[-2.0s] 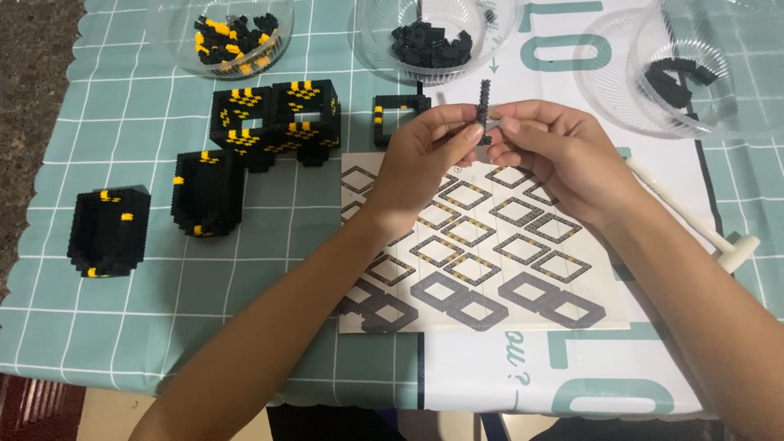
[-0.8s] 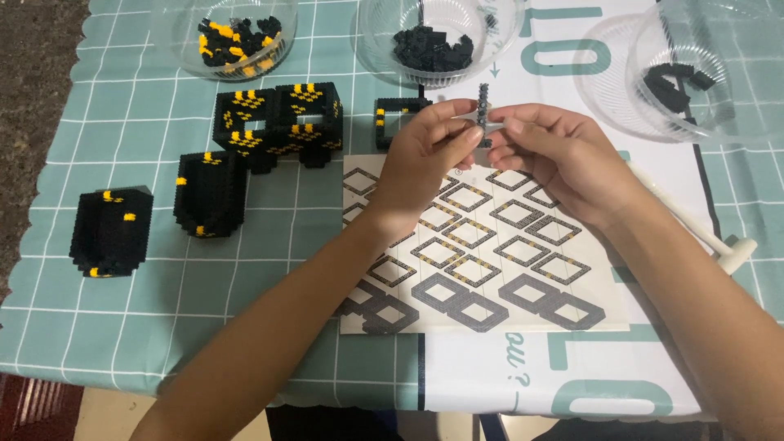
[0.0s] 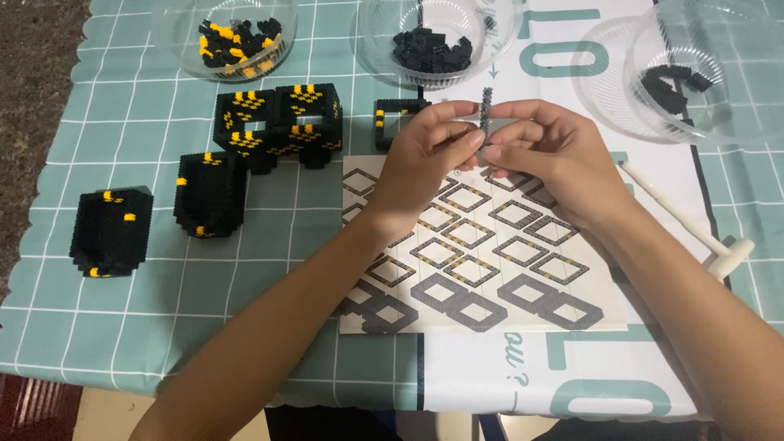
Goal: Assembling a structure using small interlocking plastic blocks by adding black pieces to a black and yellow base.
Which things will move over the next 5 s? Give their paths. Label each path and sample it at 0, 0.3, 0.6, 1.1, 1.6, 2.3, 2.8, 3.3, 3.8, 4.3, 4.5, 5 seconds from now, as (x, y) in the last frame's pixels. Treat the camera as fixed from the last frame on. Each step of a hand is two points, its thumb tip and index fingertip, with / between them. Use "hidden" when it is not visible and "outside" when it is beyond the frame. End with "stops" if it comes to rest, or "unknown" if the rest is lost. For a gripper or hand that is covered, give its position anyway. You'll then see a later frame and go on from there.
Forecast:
left hand: (479, 134)/(475, 110) (480, 136)/(477, 113) (480, 137)/(477, 113) (487, 143)/(483, 118) (481, 140)/(480, 122) (479, 138)/(479, 120) (481, 138)/(479, 122) (482, 140)/(482, 124) (492, 139)/(487, 131) (483, 142)/(479, 126) stops
right hand: (488, 153)/(487, 118) (489, 156)/(490, 115) (491, 155)/(489, 115) (493, 156)/(491, 109) (509, 141)/(502, 102) (502, 143)/(497, 107) (499, 147)/(493, 111) (501, 146)/(494, 112) (502, 152)/(498, 113) (501, 151)/(495, 113) (499, 150)/(492, 112) (496, 148)/(490, 117)

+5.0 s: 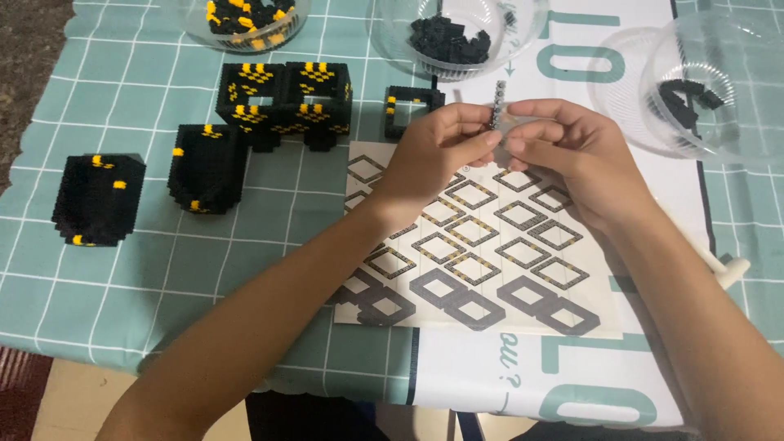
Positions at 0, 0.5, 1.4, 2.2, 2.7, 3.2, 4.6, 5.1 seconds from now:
long black block strip: (497, 108) (487, 106) hidden (482, 98) (487, 105) (489, 106) (502, 106) (506, 105)
small black block: hidden hidden hidden hidden (570, 105) (554, 116) (516, 143) (514, 140)
left hand: (500, 137)/(498, 117) (488, 127)/(496, 126) (472, 131)/(485, 100) (484, 120)/(485, 108) (491, 125)/(491, 123) (493, 124)/(493, 127) (502, 124)/(507, 120) (510, 132)/(510, 123)
right hand: (511, 146)/(507, 113) (528, 121)/(532, 92) outside unknown

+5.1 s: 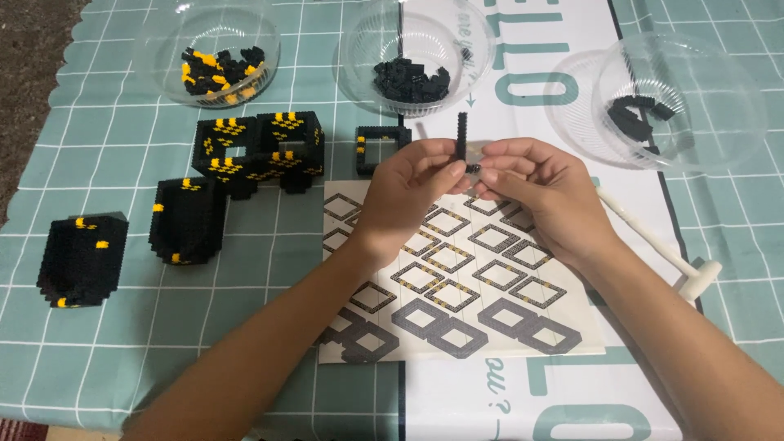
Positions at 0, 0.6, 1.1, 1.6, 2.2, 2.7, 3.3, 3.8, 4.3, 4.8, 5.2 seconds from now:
long black block strip: (462, 138) (462, 140) (462, 140) (464, 139) (468, 143) (471, 145) (471, 146) (470, 147) (470, 147) (469, 149) (476, 148)
small black block: (474, 169) (474, 169) (473, 170) (474, 170) (478, 173) (481, 176) (480, 176) (481, 176) (479, 176) (480, 178) (489, 175)
left hand: (467, 163)/(469, 153) (468, 161)/(466, 156) (466, 164)/(462, 159) (466, 165)/(461, 158) (468, 170)/(463, 156) (467, 175)/(460, 152) (469, 175)/(460, 148) (469, 176)/(460, 149) (468, 176)/(457, 147) (468, 177)/(457, 148) (475, 180)/(465, 150)
right hand: (485, 180)/(484, 153) (483, 183)/(484, 155) (483, 183)/(483, 154) (483, 183)/(482, 153) (493, 178)/(485, 151) (490, 180)/(484, 154) (490, 180)/(486, 157) (492, 179)/(486, 157) (490, 182)/(486, 160) (490, 185)/(486, 159) (501, 175)/(488, 153)

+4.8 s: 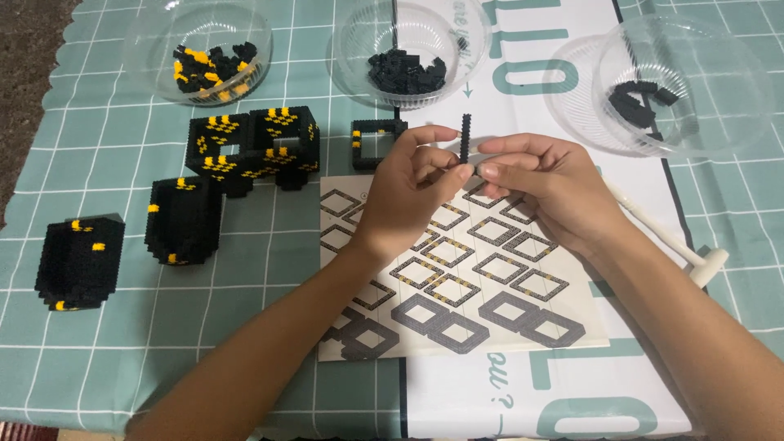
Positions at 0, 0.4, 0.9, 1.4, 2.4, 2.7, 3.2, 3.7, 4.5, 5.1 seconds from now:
long black block strip: (466, 140) (472, 138) (467, 146) (474, 151) (461, 143) (460, 146) (454, 150) (439, 144) stops
small black block: (478, 169) (486, 166) (485, 175) (480, 176) (469, 178) (473, 171) (467, 174) (452, 167) (454, 168) hidden
small black block: hidden hidden hidden hidden hidden hidden hidden hidden (425, 52) (484, 146)
left hand: (465, 168)/(453, 139) (472, 171)/(461, 141) (475, 177)/(470, 146) (474, 186)/(472, 143) (466, 166)/(451, 136) (472, 175)/(451, 135) (468, 183)/(449, 140) (454, 172)/(437, 141) (456, 172)/(441, 143) (456, 169)/(454, 144)
right hand: (488, 176)/(483, 150) (499, 165)/(485, 143) (494, 174)/(484, 150) (491, 185)/(478, 164) (481, 180)/(480, 153) (485, 175)/(483, 148) (513, 103)/(505, 113) (442, 40)/(424, 46) (430, 51)/(437, 50) (497, 165)/(491, 127)

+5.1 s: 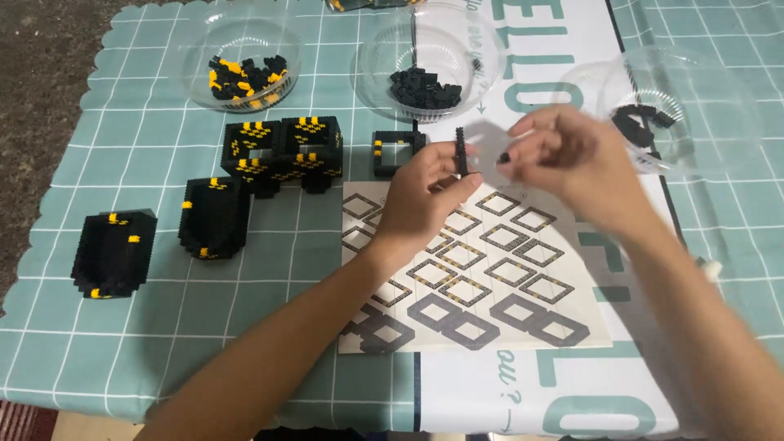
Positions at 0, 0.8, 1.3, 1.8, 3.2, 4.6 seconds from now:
small black block: (503, 158) (494, 176) stops
left hand: (479, 177)/(475, 155) (471, 164)/(473, 132) (477, 171)/(480, 142) (482, 171)/(480, 150) (484, 178)/(485, 162) (484, 177)/(485, 164)
right hand: (515, 175)/(511, 141) (505, 177)/(487, 182) (502, 176)/(487, 187) stops

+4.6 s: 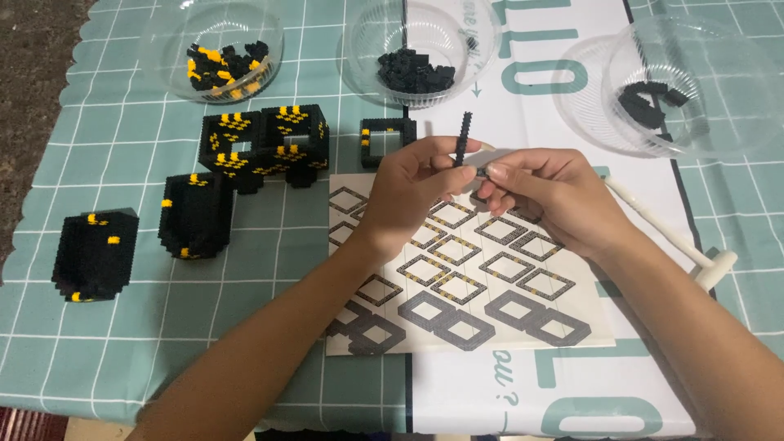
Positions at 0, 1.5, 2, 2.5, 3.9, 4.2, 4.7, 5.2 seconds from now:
left hand: (473, 167)/(475, 153) (470, 167)/(472, 156) (472, 171)/(473, 158) (478, 168)/(478, 153) (472, 165)/(459, 137) (469, 164)/(456, 139) (476, 173)/(462, 138) (465, 161)/(448, 134)
right hand: (490, 169)/(479, 181) (489, 170)/(477, 181) (489, 169)/(477, 180) (492, 172)/(479, 180) (490, 169)/(482, 178) (486, 169)/(481, 179) (486, 171)/(478, 177) (501, 155)/(493, 168)

